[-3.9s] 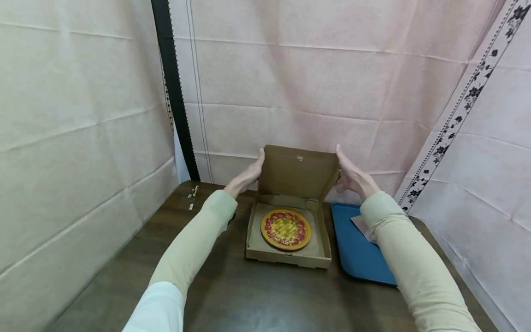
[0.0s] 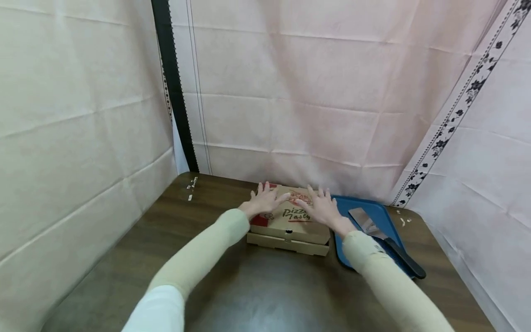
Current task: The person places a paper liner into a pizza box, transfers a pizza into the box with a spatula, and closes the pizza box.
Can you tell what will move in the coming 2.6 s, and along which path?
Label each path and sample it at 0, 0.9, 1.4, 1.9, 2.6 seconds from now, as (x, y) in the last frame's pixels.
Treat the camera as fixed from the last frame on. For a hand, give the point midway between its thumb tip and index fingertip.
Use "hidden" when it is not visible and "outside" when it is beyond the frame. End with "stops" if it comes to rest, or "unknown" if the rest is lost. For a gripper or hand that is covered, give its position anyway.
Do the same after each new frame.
right hand: (302, 193) (295, 204) unknown

